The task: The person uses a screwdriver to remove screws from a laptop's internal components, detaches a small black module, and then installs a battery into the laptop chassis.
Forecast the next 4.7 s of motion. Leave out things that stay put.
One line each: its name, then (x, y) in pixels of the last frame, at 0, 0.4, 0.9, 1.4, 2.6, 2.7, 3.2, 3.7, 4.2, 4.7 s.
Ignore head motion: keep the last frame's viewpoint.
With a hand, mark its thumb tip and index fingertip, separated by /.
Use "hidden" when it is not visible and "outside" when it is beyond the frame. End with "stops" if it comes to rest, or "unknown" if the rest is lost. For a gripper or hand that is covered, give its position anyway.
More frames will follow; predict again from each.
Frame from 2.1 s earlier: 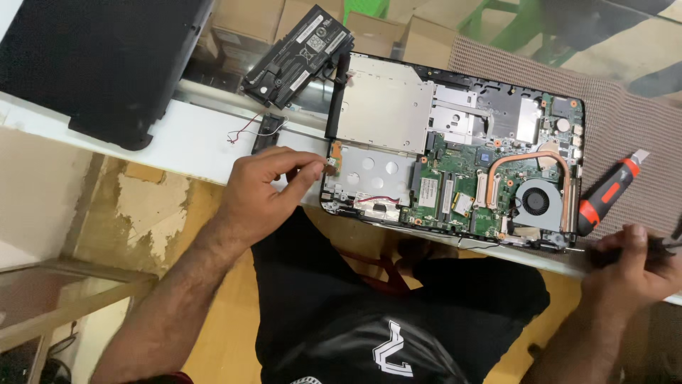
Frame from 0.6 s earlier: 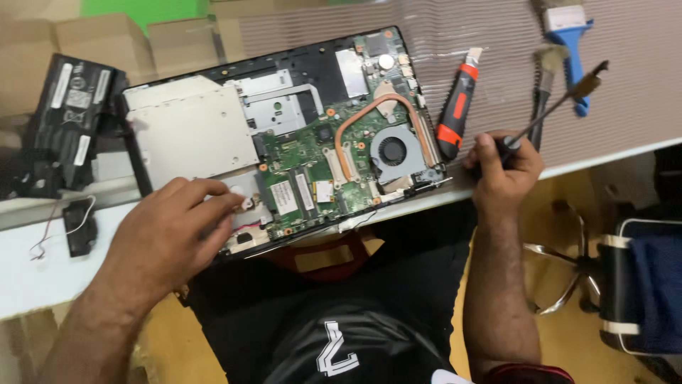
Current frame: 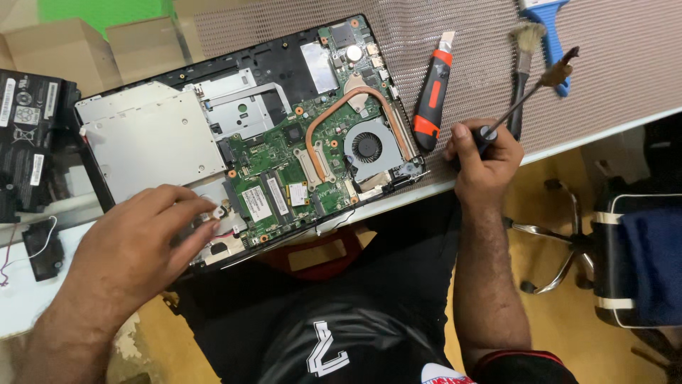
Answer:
blue-handled screwdriver: (505, 116) (507, 124) (449, 179) (477, 169) (492, 181) (493, 182) (496, 183) (500, 184) (499, 188) (497, 192)
small orange and metal bracket: (218, 213) (258, 196) (401, 166) (413, 160) (409, 165) (410, 166) (406, 166) (403, 169) (409, 167) (409, 170)
left hand: (215, 229)/(208, 207) (257, 209)/(249, 192) (396, 173)/(390, 166) (409, 166)/(406, 159) (409, 186)/(408, 167) (410, 188)/(410, 169) (398, 182)/(404, 170) (402, 174)/(393, 171) (397, 169)/(391, 169) (395, 172)/(385, 173)
right hand: (459, 125)/(458, 136) (456, 128)/(454, 138) (429, 184)/(422, 169) (440, 178)/(437, 171) (445, 182)/(441, 177) stops

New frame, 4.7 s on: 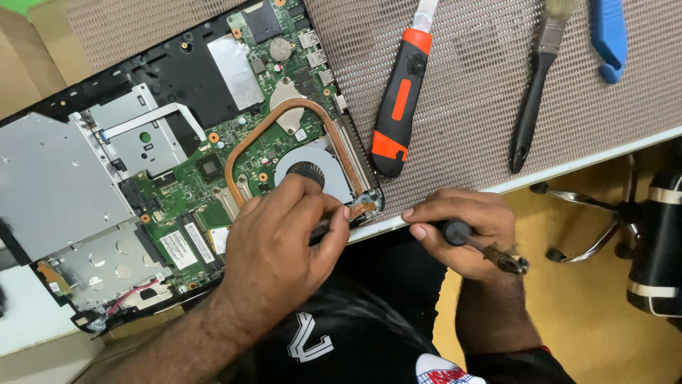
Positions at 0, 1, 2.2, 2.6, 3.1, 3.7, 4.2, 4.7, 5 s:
blue-handled screwdriver: (474, 244) (486, 246) (482, 243) (478, 216) (470, 204) (459, 246) (310, 280) (315, 286) (332, 283)
small orange and metal bracket: (360, 209) (363, 203) (366, 203) (336, 214) (358, 220) (363, 241) (222, 301) (119, 250) (122, 253)
left hand: (341, 213)/(330, 213) (355, 236)/(357, 209) (342, 217)/(347, 204) (315, 225)/(318, 213) (310, 235)/(298, 218) (222, 254)/(211, 241) (178, 340)/(194, 316) (155, 265)/(134, 265) (134, 264)/(123, 265)
right hand: (409, 226)/(406, 220) (413, 228)/(410, 217) (411, 227)/(409, 219) (411, 217)/(410, 204) (383, 216)/(388, 211) (384, 246)/(391, 239) (285, 304)/(279, 275) (277, 309)/(282, 287) (294, 304)/(293, 285)

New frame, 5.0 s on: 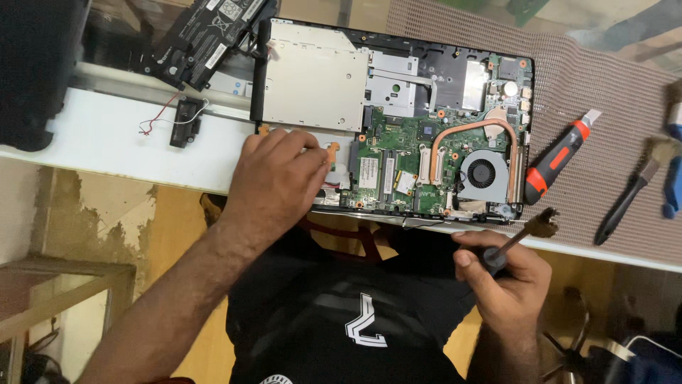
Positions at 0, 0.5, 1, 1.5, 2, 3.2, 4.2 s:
blue-handled screwdriver: (511, 243) (518, 248) (518, 251) (516, 246) (496, 238) (465, 233) (445, 119)
small orange and metal bracket: (331, 153) (344, 147) (347, 147) (349, 148) stops
rectangular black speaker: (186, 123) (186, 123) (186, 123) (186, 123) (186, 123) (166, 128) (263, 169)
angular black speaker: (167, 64) (167, 64) (167, 64) (167, 64) (167, 64) (200, 98) (370, 159)
left hand: (326, 166)/(324, 162) (339, 172)/(342, 154) (346, 172)/(343, 148) (334, 170)/(351, 158) (257, 166)/(248, 147) (181, 138)/(166, 107) (284, 188)/(236, 99)
right hand: (459, 251)/(457, 239) (464, 253)/(463, 242) (461, 257)/(459, 241) (459, 252)/(458, 239) (446, 247)/(445, 235) (413, 251)/(412, 236) (378, 179)/(391, 151)

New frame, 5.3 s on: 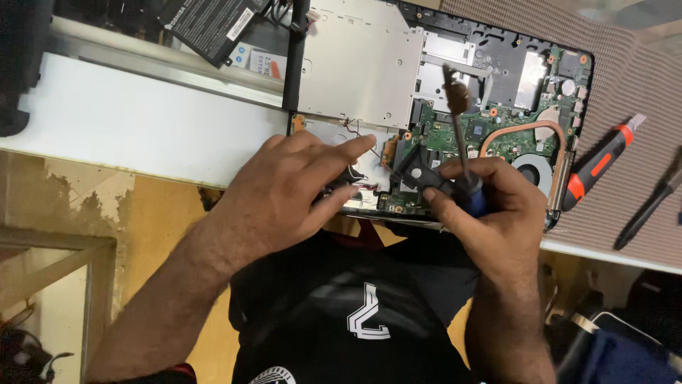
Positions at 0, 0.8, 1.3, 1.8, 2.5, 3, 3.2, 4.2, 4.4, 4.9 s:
blue-handled screwdriver: (462, 155) (358, 177) (347, 177) (347, 173) (341, 212) (337, 185) (336, 186) (343, 173) (341, 168) (336, 168)
rectangular black speaker: (336, 183) (316, 183) (303, 183) (308, 179) (317, 180) (319, 172) (318, 171) (317, 182) (319, 181) (312, 177)
angular black speaker: (418, 172) (356, 188) (350, 195) (353, 190) (351, 190) (350, 189) (355, 183) (361, 188) stops
left hand: (352, 197)/(370, 138) (324, 179)/(334, 150) (329, 182)/(329, 151) (332, 179)/(333, 141) (329, 180)/(338, 153) (325, 188)/(336, 147) (326, 184)/(335, 146) (335, 191)/(344, 150) (334, 188)/(345, 158) (339, 183)/(345, 155)
right hand: (428, 192)/(450, 178) (372, 211)/(380, 192) (375, 202)/(370, 183) (379, 205)/(361, 167) (378, 211)/(374, 196) (360, 210)/(369, 182) (362, 209)/(375, 185) (373, 204)/(363, 183) (370, 202)/(373, 183) (365, 216)/(359, 173)

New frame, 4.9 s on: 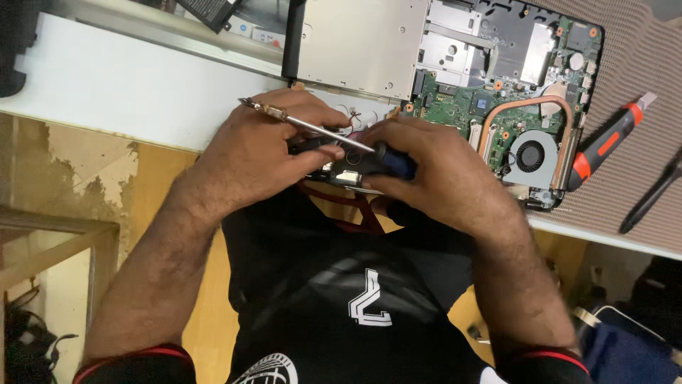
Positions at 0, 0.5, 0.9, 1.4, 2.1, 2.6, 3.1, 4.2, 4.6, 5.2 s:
blue-handled screwdriver: (336, 137) (398, 72) (400, 60) (401, 72) (351, 122) (347, 117) (346, 115) (352, 149) (343, 151) (337, 151)
rectangular black speaker: (311, 145) (357, 114) (356, 132) (383, 118) (353, 160) (349, 166) (354, 172) (358, 167) (353, 168) (346, 162)
angular black speaker: (360, 158) (421, 94) (412, 97) (388, 106) stops
red cable with white connector: hidden (359, 158) (359, 158) (359, 158) (307, 178) (351, 160) (355, 164) (356, 185) (350, 189) (306, 167)
left hand: (339, 151)/(345, 123) (374, 130)/(344, 32) (364, 125)/(360, 64) (354, 152)/(323, 87) (306, 171)/(313, 173) (328, 163)/(333, 153) (341, 165)/(347, 155) (337, 182)/(344, 173) (319, 176)/(327, 167) (303, 167)/(307, 159)
right hand: (365, 187)/(359, 142) (418, 124)/(431, 101) (427, 114)/(443, 100) (400, 137)/(402, 113) (372, 167)/(377, 137) (367, 167)/(368, 144) (362, 172)/(361, 130) (371, 188)/(386, 163) (370, 188)/(375, 156) (372, 183)/(377, 152)

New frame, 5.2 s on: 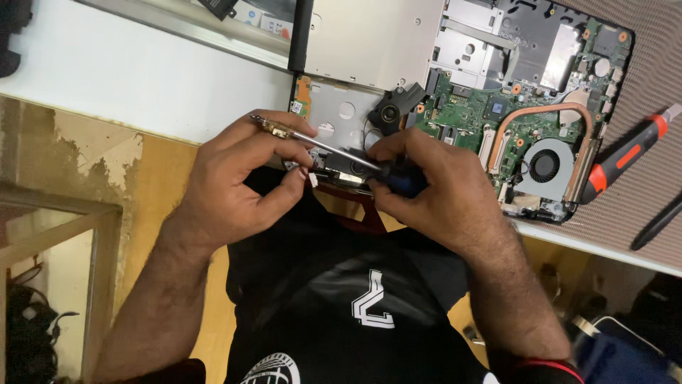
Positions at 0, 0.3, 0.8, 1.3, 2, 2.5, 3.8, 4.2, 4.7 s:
blue-handled screwdriver: (341, 153) (339, 152) (342, 145) (357, 130) (343, 126) (330, 130) (420, 73) (421, 74) (459, 81)
rectangular black speaker: (350, 164) (349, 163) (357, 165) (357, 151) (358, 160) (349, 161) (425, 120) stops
angular black speaker: (393, 110) (393, 110) (380, 107) (365, 116) (341, 114) stops
red cable with white connector: (306, 173) (299, 174) (299, 173) (324, 177) (333, 205) (329, 206) (255, 135) (272, 139) (370, 172)
left hand: (304, 169)/(309, 161) (299, 170)/(304, 163) (299, 169)/(306, 162) (301, 175)/(312, 163) (313, 189)/(315, 177) (312, 186)/(315, 176) (285, 138)/(280, 123) (293, 150)/(272, 115) (374, 175)/(371, 170)
right hand: (376, 187)/(383, 156) (378, 184)/(386, 153) (385, 173)/(385, 143) (379, 175)/(397, 150) (377, 166)/(371, 140) (369, 166)/(356, 140) (443, 133)/(440, 99) (439, 128)/(441, 96) (452, 130)/(471, 110)

